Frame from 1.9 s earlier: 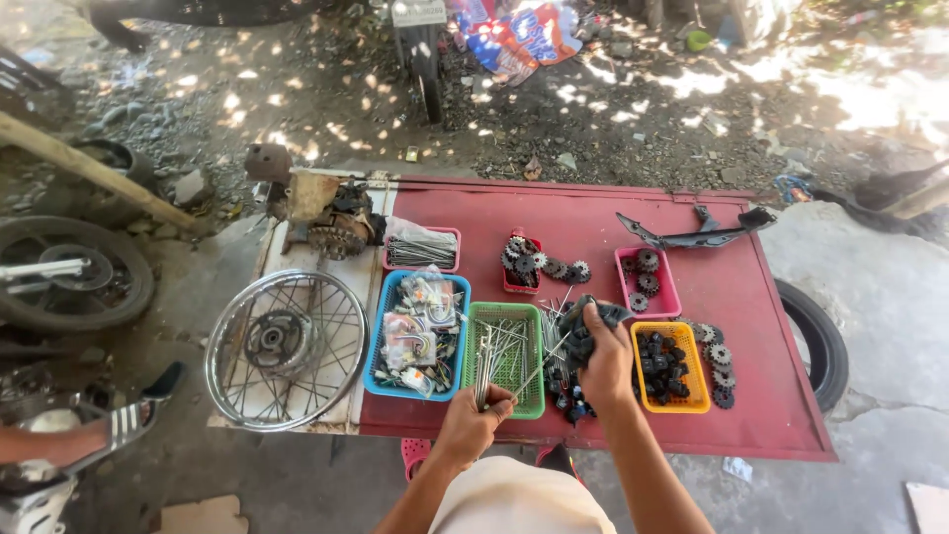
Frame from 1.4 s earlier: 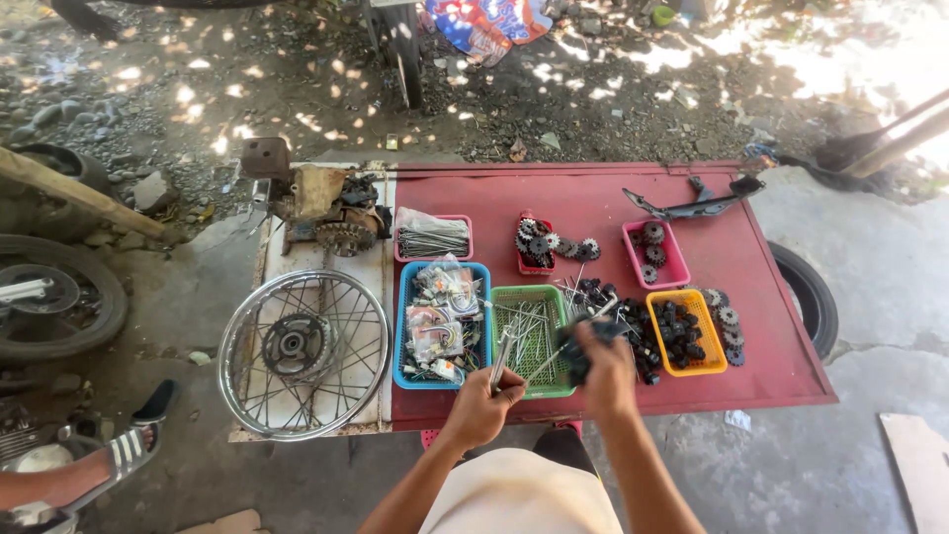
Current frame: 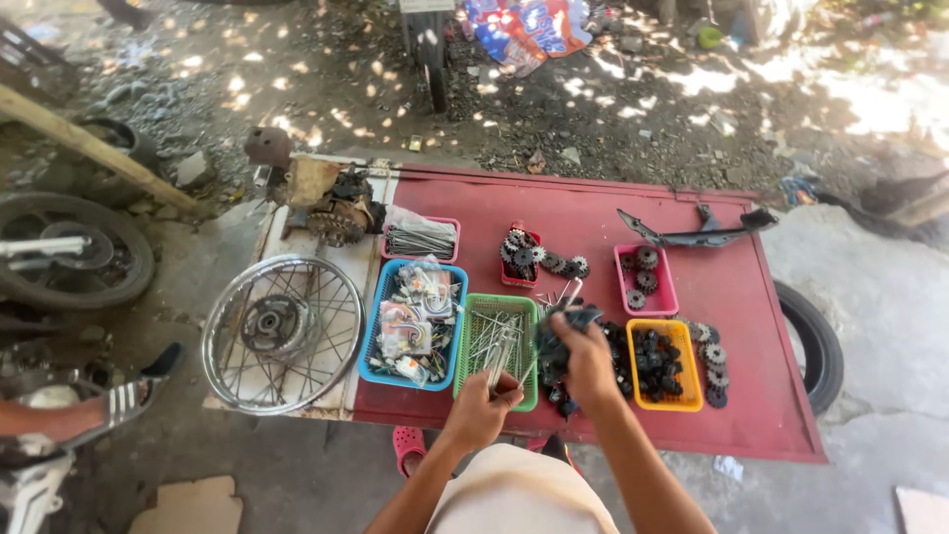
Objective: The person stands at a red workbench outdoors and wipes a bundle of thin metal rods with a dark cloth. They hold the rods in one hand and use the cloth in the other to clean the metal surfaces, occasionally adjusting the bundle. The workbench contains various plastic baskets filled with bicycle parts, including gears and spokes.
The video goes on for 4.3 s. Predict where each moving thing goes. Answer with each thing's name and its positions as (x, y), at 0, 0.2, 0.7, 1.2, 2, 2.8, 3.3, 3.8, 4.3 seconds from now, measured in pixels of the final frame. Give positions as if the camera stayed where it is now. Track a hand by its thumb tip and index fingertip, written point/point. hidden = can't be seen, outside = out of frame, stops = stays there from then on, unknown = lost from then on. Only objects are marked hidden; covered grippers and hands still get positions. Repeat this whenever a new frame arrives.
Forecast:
dark cloth: (560, 335) (557, 335) (508, 382) (544, 364) (534, 360) (500, 380) (599, 325) (554, 358) (492, 368)
bundle of thin metal spokes: (498, 363) (477, 366) (456, 374) (488, 354) (490, 354) (463, 351) (511, 374) (499, 369) (448, 350)
single metal spoke: (546, 343) (524, 357) (526, 350) (560, 328) (541, 314) (527, 334) (563, 357) (549, 341) (516, 329)
left hand: (518, 397)/(520, 399) (489, 399)/(493, 403) (475, 410)/(467, 411) (517, 405)/(504, 398) (522, 400)/(512, 394) (469, 401)/(464, 397) (527, 412)/(526, 416) (522, 408)/(517, 409) (471, 399)/(458, 398)
right hand: (561, 317)/(552, 321) (565, 311)/(555, 315) (504, 366)/(500, 370) (539, 349)/(531, 349) (524, 351)/(520, 352) (477, 374)/(480, 372) (600, 309)/(594, 306) (534, 354)/(537, 355) (474, 360)/(477, 365)

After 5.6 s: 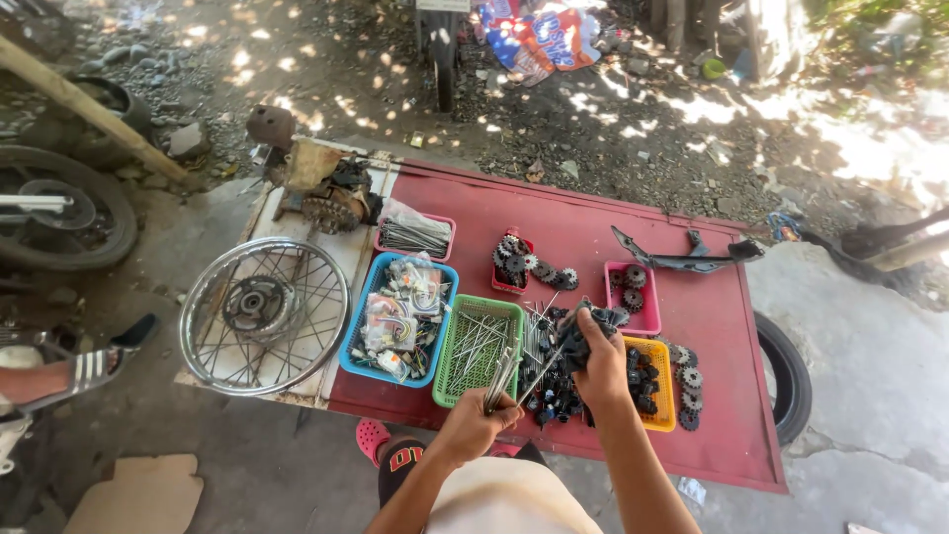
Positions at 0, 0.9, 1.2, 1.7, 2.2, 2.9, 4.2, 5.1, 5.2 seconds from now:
dark cloth: (586, 335) (486, 365) (484, 379) (549, 354) (577, 334) (497, 346) (558, 343) (480, 376) (453, 393)
bundle of thin metal spokes: (500, 381) (422, 357) (439, 356) (487, 353) (491, 373) (416, 363) (484, 387) (424, 369) (424, 359)
single metal spoke: (549, 363) (487, 354) (502, 352) (552, 336) (540, 359) (459, 363) (528, 367) (480, 365) (488, 358)
left hand: (517, 415)/(516, 423) (434, 401)/(427, 400) (442, 400)/(433, 403) (507, 395)/(502, 397) (499, 402)/(504, 410) (418, 394)/(412, 403) (493, 417)/(497, 423) (430, 412)/(423, 410) (428, 411)/(416, 402)
right hand: (587, 314)/(576, 316) (485, 347)/(484, 346) (480, 360)/(473, 365) (544, 336)/(537, 342) (584, 311)/(573, 316) (509, 325)/(500, 330) (557, 325)/(553, 326) (486, 356)/(482, 360) (454, 375)/(453, 376)

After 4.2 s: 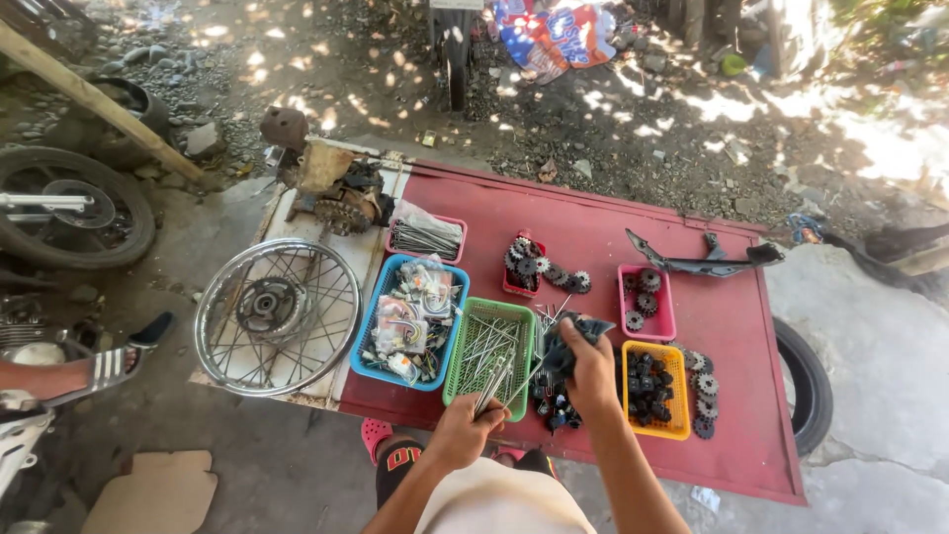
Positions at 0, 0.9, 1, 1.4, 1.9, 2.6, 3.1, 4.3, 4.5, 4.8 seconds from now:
dark cloth: (568, 343) (489, 374) (461, 391) (543, 348) (532, 373) (503, 374) (509, 397) (506, 379) (531, 351) (491, 382)
bundle of thin metal spokes: (492, 386) (432, 367) (432, 357) (456, 366) (498, 360) (448, 363) (433, 376) (468, 379) (465, 387) (438, 367)
single metal spoke: (537, 366) (488, 363) (496, 356) (500, 364) (553, 325) (529, 325) (513, 359) hidden hidden hidden
left hand: (501, 416)/(505, 422) (438, 409)/(431, 408) (436, 409)/(425, 399) (455, 393)/(453, 402) (509, 398)/(507, 396) (461, 381)/(461, 400) (442, 378)/(453, 394) (486, 409)/(491, 409) (469, 419)/(480, 426) (454, 405)/(451, 405)
right hand: (567, 324)/(563, 325) (495, 354)/(490, 358) (463, 373)/(461, 374) (554, 330)/(555, 331) (524, 358)/(523, 361) (481, 363)/(487, 368) (498, 394)/(505, 406) (508, 368)/(500, 368) (536, 335)/(524, 336) (495, 366)/(487, 366)

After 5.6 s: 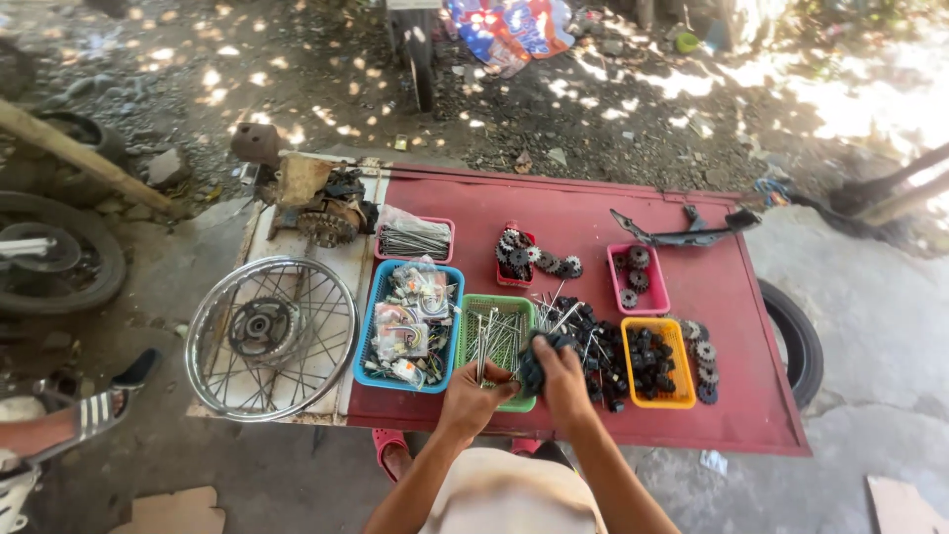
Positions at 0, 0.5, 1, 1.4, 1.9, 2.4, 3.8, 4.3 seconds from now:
dark cloth: (540, 360) (561, 331) (462, 373) (507, 361) (550, 347) (525, 372) (527, 362) (529, 362)
bundle of thin metal spokes: (482, 353) (498, 377) (431, 349) (446, 371) (496, 353) (483, 349) (486, 351) (482, 373)
single metal spoke: (549, 335) (541, 357) (485, 335) (488, 368) (547, 333) (542, 328) (539, 325) (537, 338)
left hand: (516, 390)/(508, 382) (524, 408)/(525, 410) (446, 388)/(438, 387) (454, 404)/(457, 412) (520, 385)/(515, 390) (508, 382)/(502, 385) (510, 381)/(505, 381) (517, 405)/(507, 406)
right hand: (540, 344)/(532, 346) (561, 317)/(551, 325) (455, 364)/(450, 364) (512, 344)/(502, 348) (548, 329)/(541, 335) (514, 364)/(508, 374) (516, 352)/(514, 356) (520, 348)/(517, 348)

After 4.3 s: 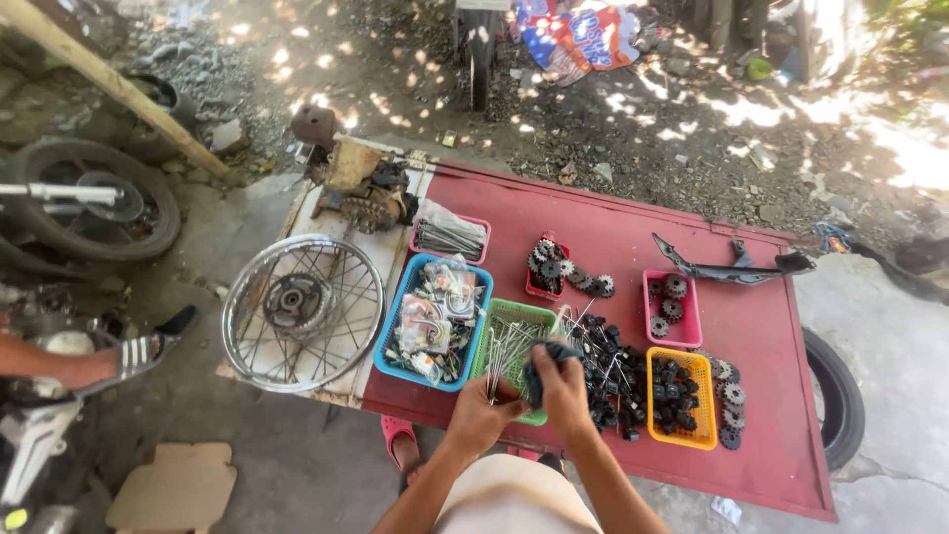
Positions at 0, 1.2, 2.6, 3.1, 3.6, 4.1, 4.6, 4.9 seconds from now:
dark cloth: (543, 368) (549, 333) (519, 348) (531, 345) (551, 371) (549, 344) (524, 367) (492, 367)
bundle of thin metal spokes: (494, 371) (468, 357) (441, 337) (477, 344) (506, 349) (482, 350) (456, 367) (462, 337)
single metal spoke: (555, 346) (518, 344) (487, 350) (528, 332) (574, 334) (532, 346) (494, 366) (520, 332)
left hand: (525, 409)/(514, 409) (490, 379)/(482, 381) (458, 375)/(449, 374) (482, 368)/(477, 379) (528, 383)/(526, 383) (501, 386)/(498, 391) (454, 399)/(455, 404) (471, 382)/(464, 376)
right hand: (536, 353)/(533, 352) (547, 317)/(539, 319) (528, 330)/(520, 333) (532, 328)/(523, 329) (542, 359)/(538, 362) (549, 327)/(540, 330) (528, 350)/(524, 347) (488, 350)/(484, 354)

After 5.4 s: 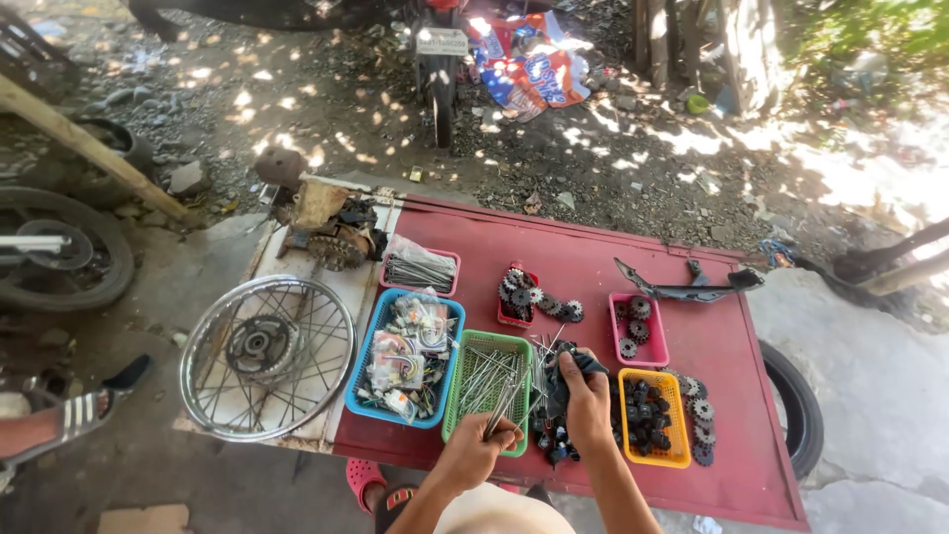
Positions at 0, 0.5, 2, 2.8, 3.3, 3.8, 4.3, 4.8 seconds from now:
dark cloth: (571, 377) (519, 391) (536, 387) (473, 362) (462, 385) (523, 391) (535, 362) (492, 356)
bundle of thin metal spokes: (503, 403) (475, 385) (486, 388) (410, 390) (417, 376) (487, 365) (481, 386) (436, 375)
single metal spoke: (541, 392) (528, 370) (537, 368) (451, 387) (469, 363) (543, 348) (527, 370) (477, 369)
left hand: (513, 438)/(520, 443) (497, 425)/(484, 426) (509, 425)/(501, 428) (419, 419)/(423, 425) (428, 413)/(423, 415) (506, 406)/(499, 401) (495, 420)/(495, 426) (445, 407)/(444, 412)
right hand: (567, 357)/(558, 367) (510, 378)/(509, 380) (530, 370)/(523, 375) (476, 342)/(471, 342) (461, 365)/(459, 365) (515, 380)/(508, 380) (535, 343)/(526, 350) (491, 338)/(484, 339)

